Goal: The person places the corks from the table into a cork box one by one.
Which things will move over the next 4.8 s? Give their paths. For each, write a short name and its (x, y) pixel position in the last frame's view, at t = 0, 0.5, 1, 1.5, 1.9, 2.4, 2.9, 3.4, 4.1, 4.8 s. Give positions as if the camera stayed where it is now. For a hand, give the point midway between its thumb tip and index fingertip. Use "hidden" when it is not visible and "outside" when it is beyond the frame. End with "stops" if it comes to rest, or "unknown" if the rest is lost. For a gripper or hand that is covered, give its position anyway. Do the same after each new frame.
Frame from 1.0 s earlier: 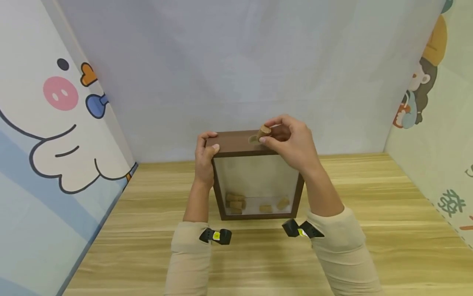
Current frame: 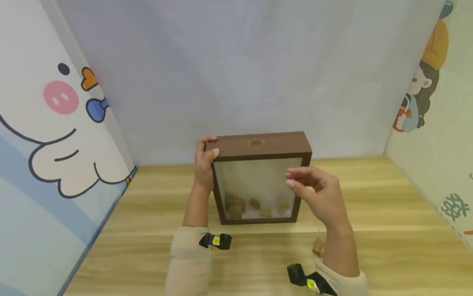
tan cork: (319, 246) (319, 246) (319, 246) (319, 246) (317, 244) (306, 229) (278, 197) (267, 162) (259, 138) (248, 212)
right hand: (283, 176) (306, 206) (315, 226) (312, 234) (314, 237) (304, 225) (277, 195) (267, 162) (258, 138) (283, 169)

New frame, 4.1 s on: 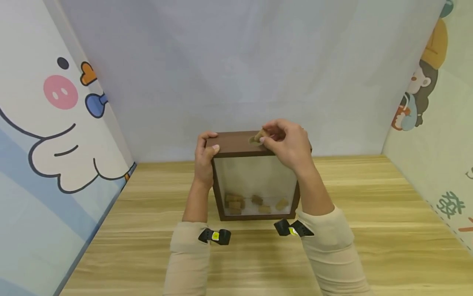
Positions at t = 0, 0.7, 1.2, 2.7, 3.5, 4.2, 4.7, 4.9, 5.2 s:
tan cork: (260, 136) (248, 209) stops
tan cork: (326, 253) (326, 253) (326, 253) (324, 247) (279, 197) (269, 141) (261, 136) (259, 138) (245, 197)
right hand: (259, 135) (283, 166) (304, 197) (313, 241) (270, 195) (266, 143) (259, 134) (262, 135) (281, 159)

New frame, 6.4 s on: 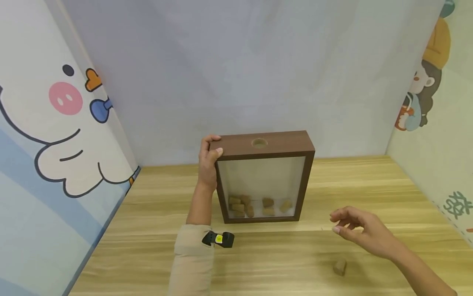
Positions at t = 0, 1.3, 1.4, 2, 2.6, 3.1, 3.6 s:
tan cork with pale end: (340, 266) (336, 257) (333, 250) (296, 219) (285, 181) (280, 141) (260, 136)
right hand: (325, 219) (330, 249) (325, 246) (288, 215) (279, 184) (272, 144) (256, 137)

